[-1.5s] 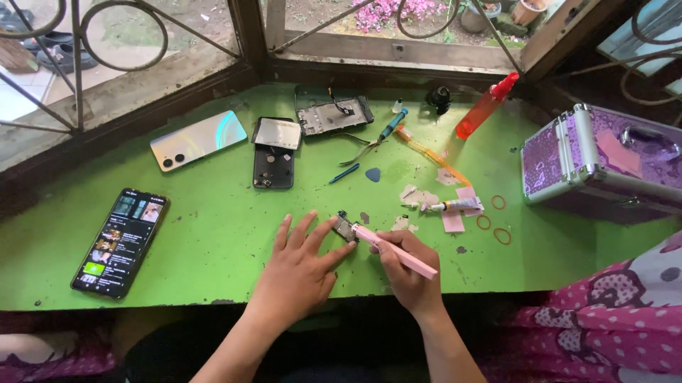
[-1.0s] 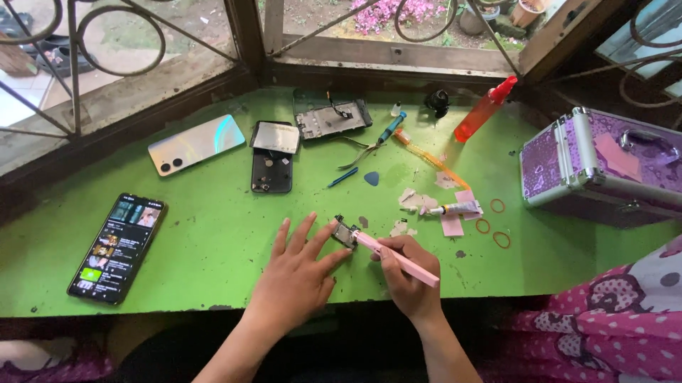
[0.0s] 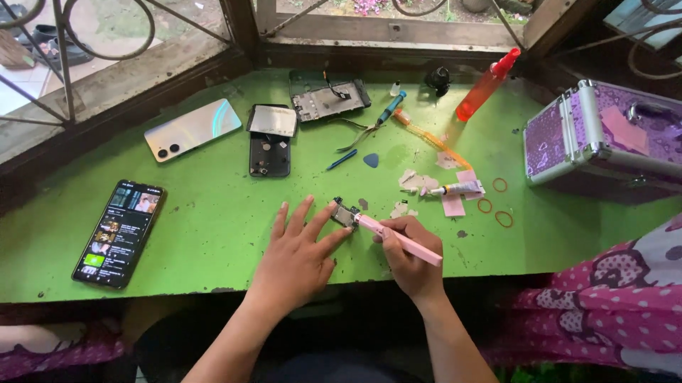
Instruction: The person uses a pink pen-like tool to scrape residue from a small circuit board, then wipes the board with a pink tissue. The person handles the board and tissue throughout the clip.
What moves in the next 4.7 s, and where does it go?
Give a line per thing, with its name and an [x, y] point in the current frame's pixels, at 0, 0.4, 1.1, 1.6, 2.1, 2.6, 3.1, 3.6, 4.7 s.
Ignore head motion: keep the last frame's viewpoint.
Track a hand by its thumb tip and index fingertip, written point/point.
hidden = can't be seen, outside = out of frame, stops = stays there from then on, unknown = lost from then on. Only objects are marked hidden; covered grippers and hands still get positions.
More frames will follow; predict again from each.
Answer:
pink pen-like tool: [399, 239] [400, 239] [401, 240] [419, 225] [420, 242] [418, 236] [399, 230] [395, 228] [395, 223]
small circuit board: [344, 215] [346, 215] [345, 214] [347, 218] [330, 216] [353, 204] [355, 203] stops
left hand: [326, 255]/[349, 234] [328, 255]/[350, 233] [328, 256]/[348, 233] [332, 249]/[355, 227] [309, 236]/[319, 210] [343, 218]/[356, 184] [337, 208]/[353, 191] stops
right hand: [388, 230]/[382, 229] [388, 231]/[382, 228] [390, 230]/[384, 229] [416, 219]/[403, 201] [391, 225]/[393, 219] [388, 224]/[382, 214] [391, 228]/[384, 215] [386, 224]/[380, 213] [385, 221]/[384, 214]

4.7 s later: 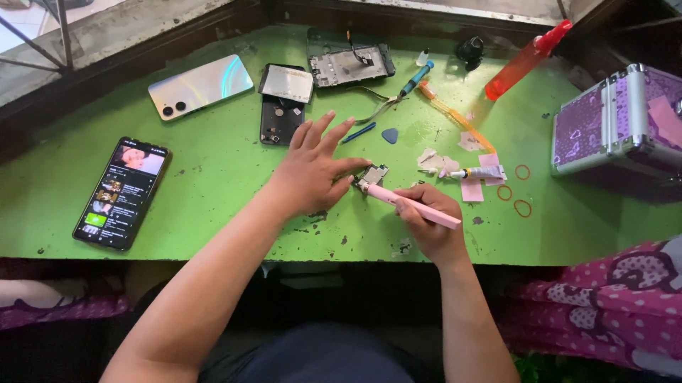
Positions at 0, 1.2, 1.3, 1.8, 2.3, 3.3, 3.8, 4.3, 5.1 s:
pink pen-like tool: [410, 204] [413, 204] [413, 204] [413, 204] [425, 200] [419, 192] stops
right hand: [401, 201]/[399, 194] [402, 201]/[399, 194] [401, 199]/[400, 193] [402, 198]/[400, 192] [404, 198]/[396, 180] [378, 184]/[381, 181] stops

